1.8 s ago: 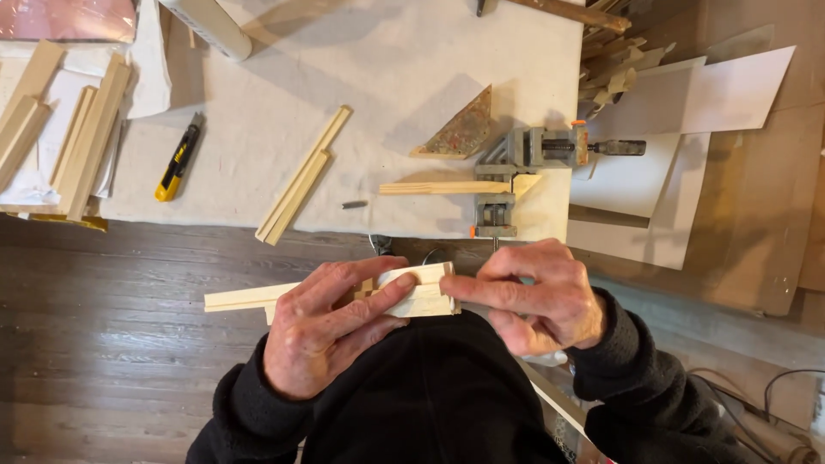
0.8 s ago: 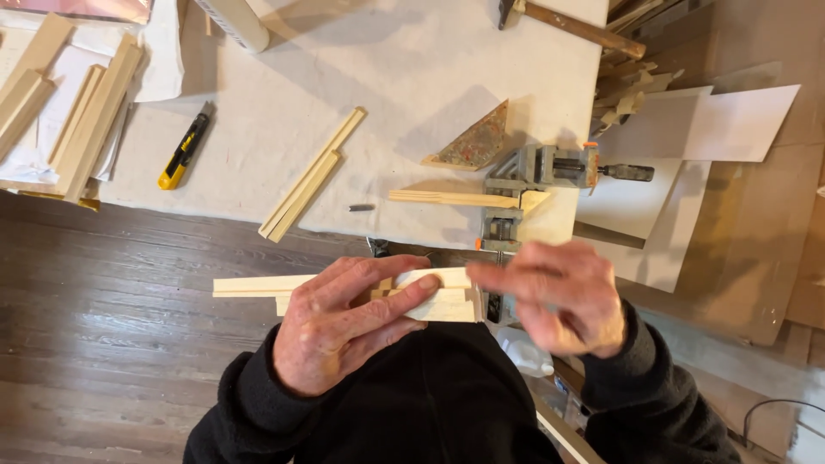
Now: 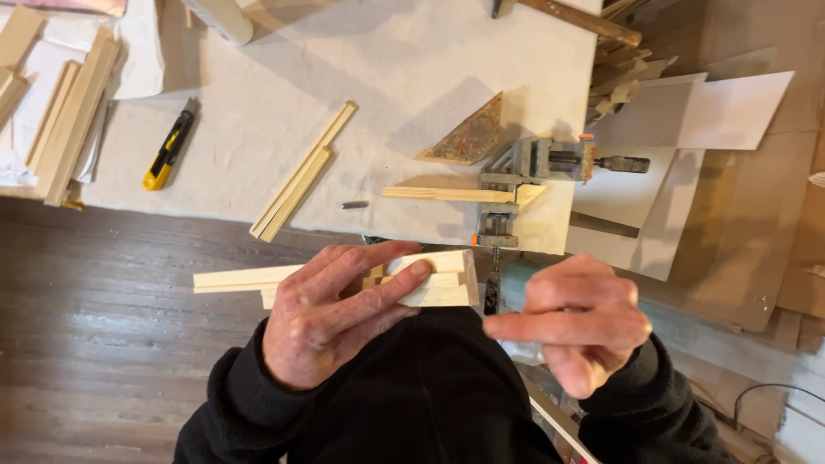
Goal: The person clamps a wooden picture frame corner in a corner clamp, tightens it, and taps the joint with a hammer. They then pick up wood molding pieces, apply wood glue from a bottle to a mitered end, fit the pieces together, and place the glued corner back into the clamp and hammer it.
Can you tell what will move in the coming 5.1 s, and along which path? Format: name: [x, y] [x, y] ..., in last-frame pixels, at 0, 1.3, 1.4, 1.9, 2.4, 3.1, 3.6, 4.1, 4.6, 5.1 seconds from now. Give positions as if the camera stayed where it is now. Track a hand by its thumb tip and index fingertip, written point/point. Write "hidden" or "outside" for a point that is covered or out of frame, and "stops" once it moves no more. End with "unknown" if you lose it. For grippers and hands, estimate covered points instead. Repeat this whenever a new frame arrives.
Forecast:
left hand: [409, 310]/[426, 264] [414, 300]/[424, 247] [414, 302]/[426, 249] [410, 301]/[422, 248] [412, 302]/[425, 251] [413, 305]/[426, 251] [412, 305]/[425, 252] [411, 304]/[427, 255] [414, 308]/[431, 258] [417, 307]/[434, 257]
right hand: [546, 314]/[501, 311] [552, 323]/[495, 244] [545, 325]/[488, 249] [586, 373]/[493, 288] [565, 324]/[481, 252] [572, 336]/[498, 266] [588, 349]/[503, 272] [560, 344]/[476, 262] [574, 360]/[487, 273] [588, 371]/[493, 273]

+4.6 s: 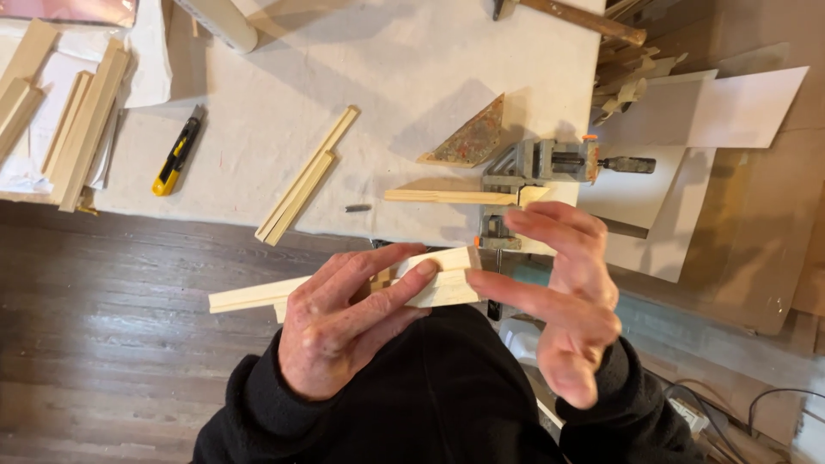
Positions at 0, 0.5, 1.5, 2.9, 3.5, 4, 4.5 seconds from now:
long wooden molding piece: [342, 282] [344, 284] [370, 288] [457, 224] [611, 113] [602, 97] [545, 113]
short wooden molding piece: [379, 300] [380, 304] [395, 316] [469, 269] [496, 198] [485, 206] [458, 200]
left hand: [415, 315]/[429, 264] [418, 313]/[431, 263] [427, 332]/[434, 280] [519, 322]/[544, 300] [520, 227]/[552, 208] [518, 210]/[519, 190] [515, 172]/[519, 147]
right hand: [575, 362]/[485, 278] [589, 374]/[492, 277] [589, 355]/[484, 265] [532, 259]/[529, 182] [582, 148]/[617, 97] [577, 118]/[615, 77] [605, 319]/[577, 297]

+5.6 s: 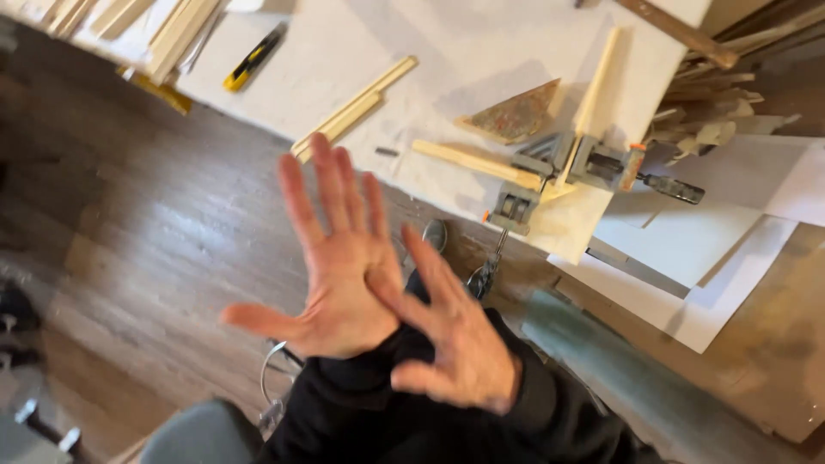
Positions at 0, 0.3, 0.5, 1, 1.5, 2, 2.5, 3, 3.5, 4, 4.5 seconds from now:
long wooden molding piece: [590, 103] [590, 103] [590, 103] [590, 103] [590, 103] [593, 139] [598, 134] [596, 131] [608, 123] [611, 128] [613, 132]
short wooden molding piece: [482, 164] [482, 164] [482, 164] [482, 164] [482, 164] [482, 164] [482, 164] [482, 164] [482, 164] [480, 193] [496, 192]
paint-stained triangular plate: [518, 116] [518, 116] [518, 116] [518, 116] [518, 116] [525, 147] [565, 159] [552, 171] [560, 167] [555, 176] [553, 179]
left hand: [217, 325]/[282, 170] [223, 349]/[281, 207] [212, 349]/[275, 207] [275, 281]/[337, 193] [488, 150]/[493, 123] [510, 144]/[526, 125] [550, 153]/[567, 132] [547, 159]/[563, 142] [541, 170]/[548, 134] [460, 189]/[485, 176] [468, 195]/[488, 176]
right hand: [385, 384]/[370, 269] [377, 401]/[366, 292] [365, 420]/[363, 301] [364, 364]/[370, 264] [610, 183]/[620, 170] [588, 149]/[605, 135] [591, 140]/[605, 120] [596, 134]/[608, 113] [601, 138]/[612, 114] [566, 189]/[559, 152] [562, 191]/[559, 156]

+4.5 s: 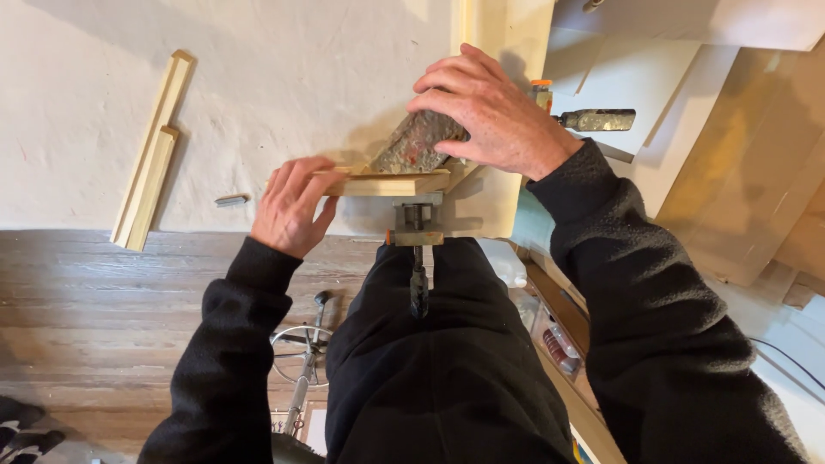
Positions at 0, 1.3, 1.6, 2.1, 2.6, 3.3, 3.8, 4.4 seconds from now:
short wooden molding piece: [361, 186] [389, 175] [389, 177] [390, 175] [387, 177] [385, 176] [383, 174] [387, 184]
paint-stained triangular plate: [420, 142] [433, 110] [435, 114] [435, 112] [430, 112] [432, 114] [431, 112] [435, 120]
left hand: [332, 199]/[341, 173] [408, 194]/[421, 180] [408, 192]/[419, 183] [409, 192]/[422, 180] [406, 191]/[417, 180] [406, 189]/[418, 179] [406, 189]/[419, 178] [444, 204]/[463, 163]
right hand: [436, 155]/[414, 113] [409, 300]/[433, 282] [429, 293]/[425, 290] [419, 299]/[426, 283] [424, 294]/[416, 290] [430, 290]/[409, 288] [430, 280]/[394, 285] [477, 26]/outside

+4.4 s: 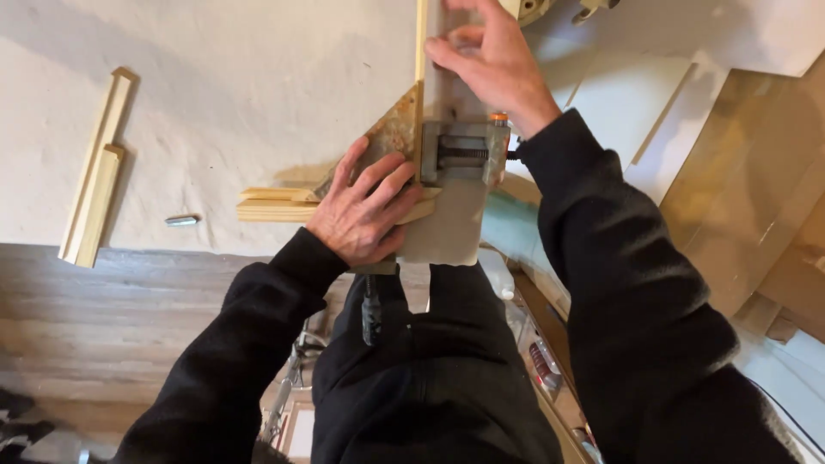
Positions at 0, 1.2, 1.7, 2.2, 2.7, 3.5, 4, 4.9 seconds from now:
long wooden molding piece: [420, 71] [417, 42] [396, 64] stops
short wooden molding piece: [335, 209] [334, 191] [334, 191] [328, 197] [325, 195] [321, 191] [315, 193] [333, 184]
paint-stained triangular plate: [388, 144] [377, 136] [376, 129] [370, 137] [368, 137] [364, 132] [364, 129] [382, 104]
dark clamp screw handle: [371, 318] [371, 318] [371, 318] [371, 318] [371, 318] [371, 318] [371, 318] [369, 298]
paint-flecked clamp screw handle: hidden hidden [562, 133] [552, 140] [552, 146] [543, 145] [543, 142] [544, 117]
left hand: [397, 227]/[415, 189] [394, 211]/[415, 179] [396, 207]/[414, 178] [389, 209]/[407, 181] [387, 210]/[404, 182] [385, 205]/[402, 178] [386, 209]/[403, 173] [378, 193]/[393, 163]
right hand: [431, 50]/[448, 3] [429, 52]/[447, 20] [556, 152]/[554, 131] [549, 157]/[544, 125] [547, 170]/[560, 139] [518, 146]/[535, 138] [523, 152]/[551, 159] [376, 290]/[357, 302]

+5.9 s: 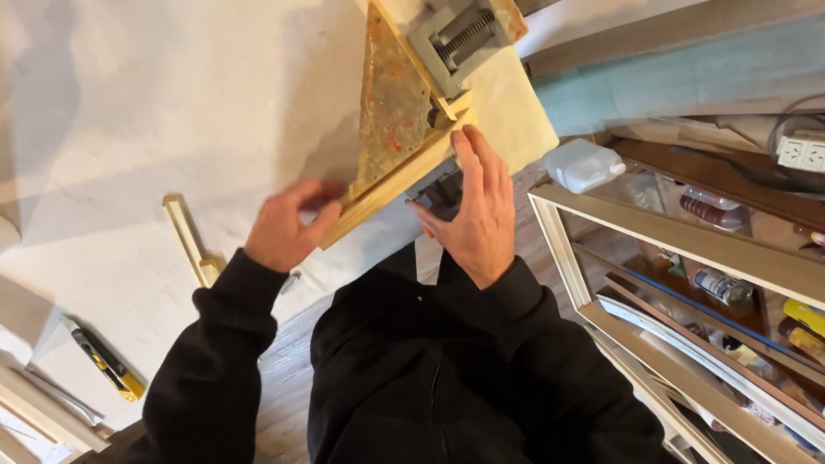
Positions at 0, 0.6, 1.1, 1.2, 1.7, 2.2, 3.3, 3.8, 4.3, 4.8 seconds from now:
short wooden molding piece: [393, 184] [390, 190] [384, 195] [383, 194] [385, 194] [380, 196] [373, 189] [372, 187] [382, 189] [380, 190]
left hand: [337, 199]/[336, 176] [342, 203]/[352, 185] [343, 203]/[351, 183] [342, 203]/[351, 182] [340, 207]/[347, 184] [342, 205]/[347, 183] [335, 201]/[339, 178] stops
right hand: [417, 205]/[462, 130] [424, 201]/[452, 145] [423, 204]/[447, 149] [423, 205]/[447, 149] [454, 139]/[477, 119] [454, 131]/[466, 125] [591, 143]/[548, 138] [480, 218]/[493, 203] [444, 199]/[443, 185] [446, 199]/[447, 188]

